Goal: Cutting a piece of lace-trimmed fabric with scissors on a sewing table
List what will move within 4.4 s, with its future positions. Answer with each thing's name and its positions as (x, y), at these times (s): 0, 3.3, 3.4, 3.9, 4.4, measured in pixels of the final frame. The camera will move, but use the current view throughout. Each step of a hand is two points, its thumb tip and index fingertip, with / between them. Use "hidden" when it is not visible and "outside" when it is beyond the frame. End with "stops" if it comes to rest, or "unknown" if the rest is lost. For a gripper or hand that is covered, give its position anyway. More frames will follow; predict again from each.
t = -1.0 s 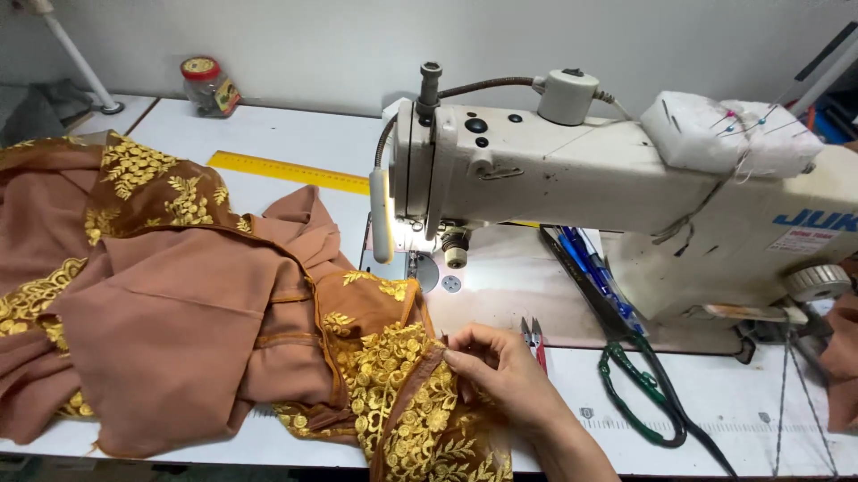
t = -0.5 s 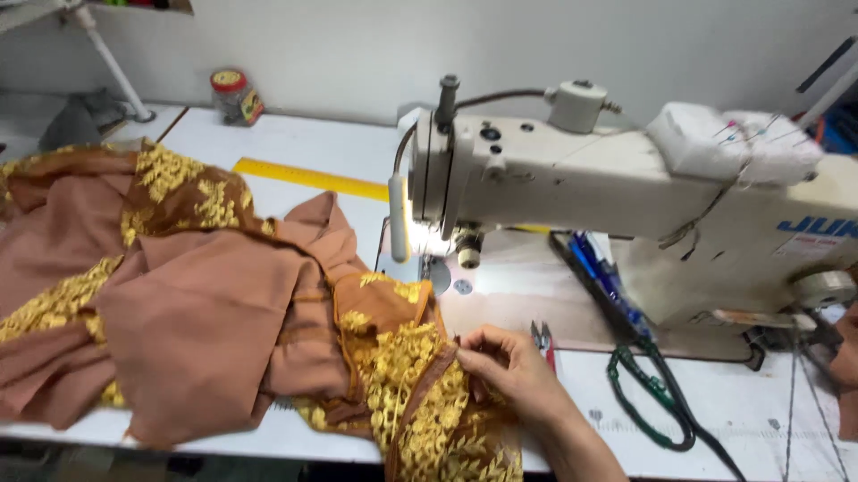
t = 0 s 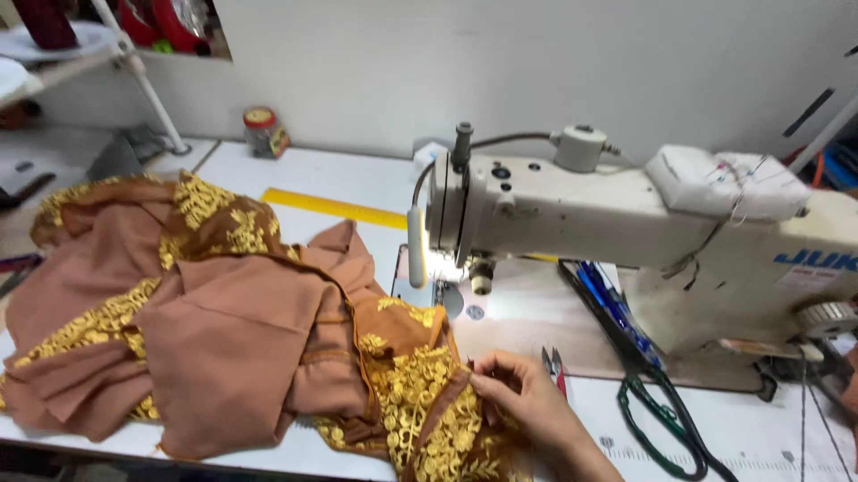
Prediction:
brown garment with gold lace: (298, 328) (286, 341) stops
right hand: (469, 379)/(478, 391) (458, 390)/(458, 398) stops

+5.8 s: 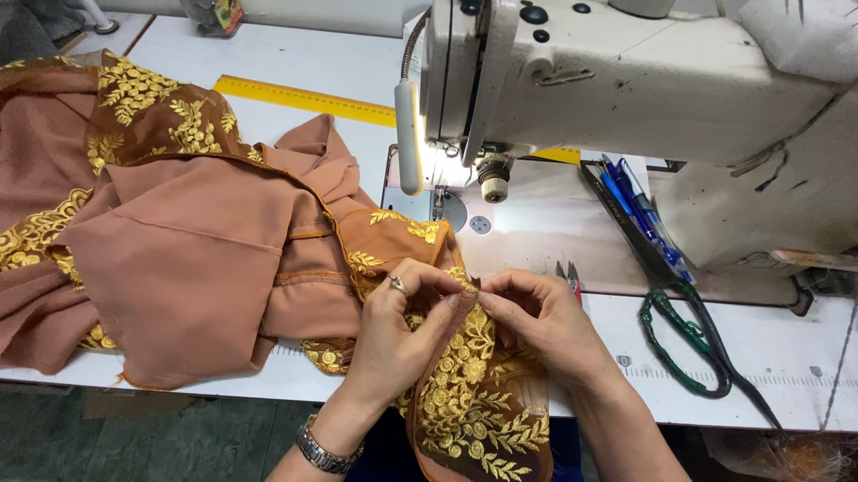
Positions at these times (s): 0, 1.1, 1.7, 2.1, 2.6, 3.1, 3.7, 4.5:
brown garment with gold lace: (257, 265) (257, 264) (258, 264) (257, 262) (256, 262) (258, 262) (261, 259) (253, 286)
left hand: (458, 296)/(458, 292) (477, 313)/(458, 297) (472, 306)/(464, 300) (471, 304)/(465, 299) (463, 302)/(461, 299) (457, 302)/(457, 303) (447, 362)/(451, 306) (278, 168)/(278, 168)
right hand: (477, 298)/(472, 305) (485, 299)/(478, 305) (483, 298)/(485, 311) (485, 294)/(477, 312) (479, 303)/(473, 313) (480, 303)/(476, 312) (543, 263)/(541, 263) (501, 300)/(503, 301)

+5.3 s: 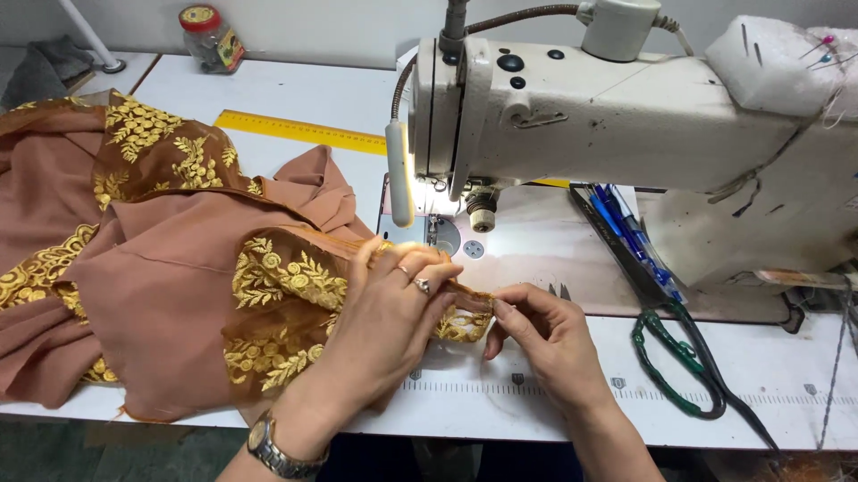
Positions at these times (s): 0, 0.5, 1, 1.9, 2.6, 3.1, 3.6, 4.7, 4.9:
brown garment with gold lace: (255, 295) (272, 280) (267, 278) stops
left hand: (453, 297)/(459, 270) (452, 260)/(441, 283) (443, 253)/(431, 282) (442, 253)/(430, 283) (442, 255)/(436, 279) (442, 255)/(436, 280) (432, 246)/(438, 277) (407, 235)/(431, 249) (410, 235)/(434, 250)
right hand: (496, 307)/(482, 308) (511, 289)/(499, 291) (512, 289)/(499, 291) (511, 289)/(497, 291) (507, 289)/(494, 292) (505, 296)/(497, 291) (504, 297)/(498, 294) (511, 294)/(502, 291) (510, 293)/(502, 292)

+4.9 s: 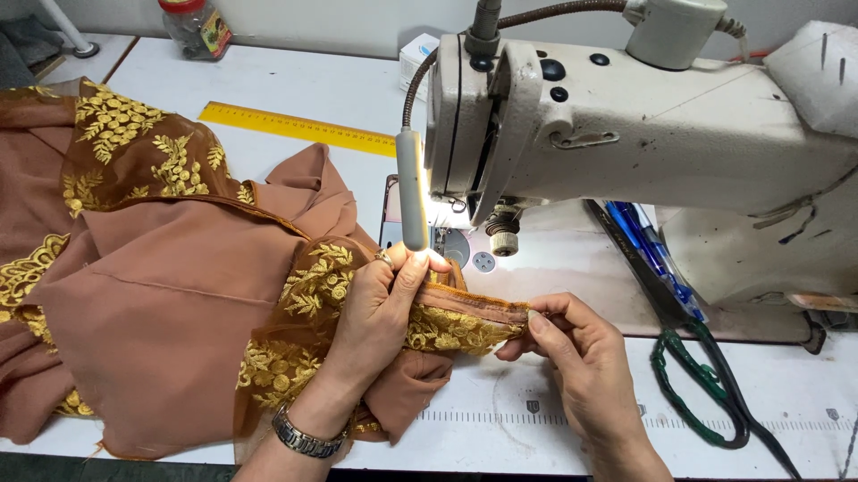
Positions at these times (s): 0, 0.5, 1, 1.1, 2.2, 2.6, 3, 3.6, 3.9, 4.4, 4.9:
brown garment with gold lace: (257, 303) (255, 304) (259, 316) (258, 320) (242, 329) (247, 333) (247, 333) (246, 305) stops
large green-handled scissors: (670, 315) (670, 315) (670, 315) (670, 315) (670, 315) (670, 315) (670, 315) (670, 315) (673, 309) (682, 360) (630, 414)
left hand: (425, 256)/(450, 270) (431, 260)/(454, 275) (478, 315)/(473, 322) (475, 315)/(473, 325) (489, 406)/(436, 335) (469, 400)/(402, 328) (495, 369)/(494, 313) (470, 323)/(463, 277) (469, 326)/(468, 281) (469, 326)/(463, 279) (462, 322)/(454, 277)
right hand: (531, 318)/(521, 315) (526, 320)/(519, 321) (515, 326)/(513, 329) (509, 333)/(508, 334) (518, 371)/(514, 361) (511, 381)/(503, 372) (504, 383)/(497, 380) (707, 388)/(705, 337) (705, 393)/(705, 309) (696, 430)/(676, 363) (677, 458)/(622, 429)

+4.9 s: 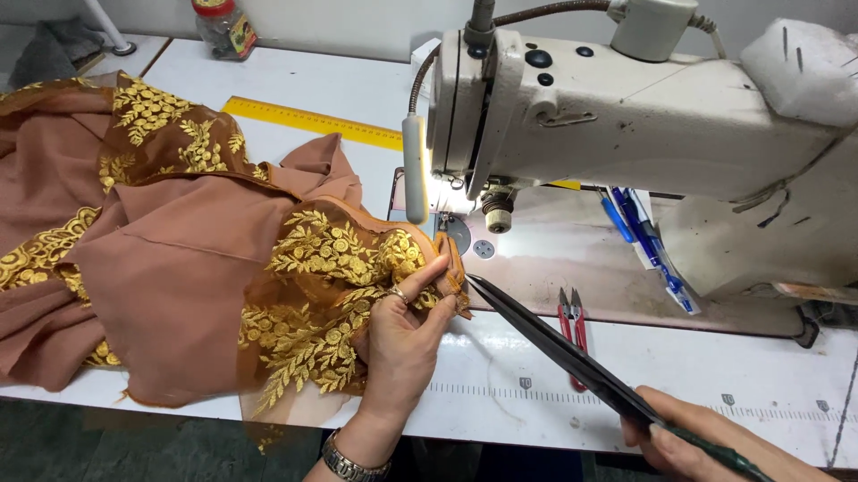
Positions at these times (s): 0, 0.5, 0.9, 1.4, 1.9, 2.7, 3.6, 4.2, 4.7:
large green-handled scissors: (614, 394) (609, 402) (611, 400) (612, 401) (612, 400) (606, 398) (612, 410) stops
right hand: (653, 430)/(605, 407) (644, 441)/(625, 439) (640, 440)/(615, 444) (659, 446)/(626, 406) (651, 440)/(616, 432) (644, 440)/(609, 415) (635, 450)/(619, 421) (610, 462)/(637, 443) (599, 462)/(640, 422)

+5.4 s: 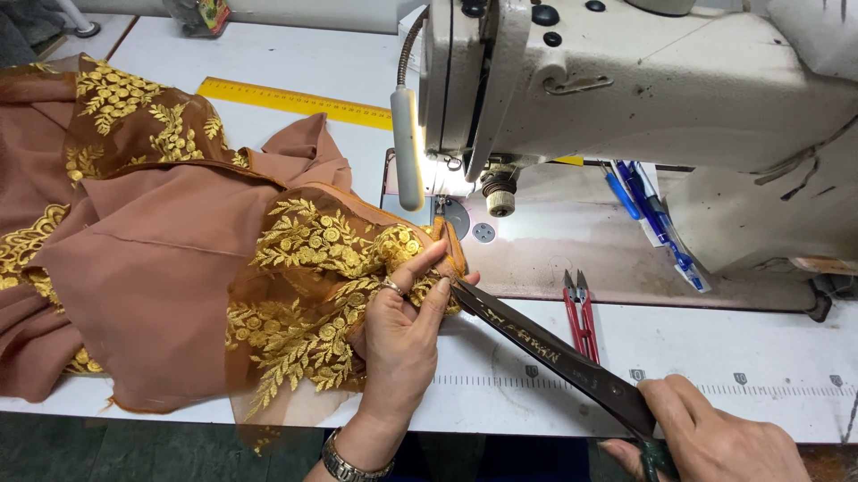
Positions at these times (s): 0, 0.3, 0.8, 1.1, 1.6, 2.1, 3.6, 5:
brown garment with gold lace: (237, 269) (239, 271) (249, 271) (261, 271) (251, 271) (248, 269) (244, 262) (243, 260)
right hand: (606, 442)/(649, 396) (609, 443)/(649, 399) (608, 437)/(652, 406) (601, 438)/(643, 413) (610, 444)/(655, 410) (612, 451)/(658, 407) (604, 438)/(644, 392) (605, 443)/(648, 399)

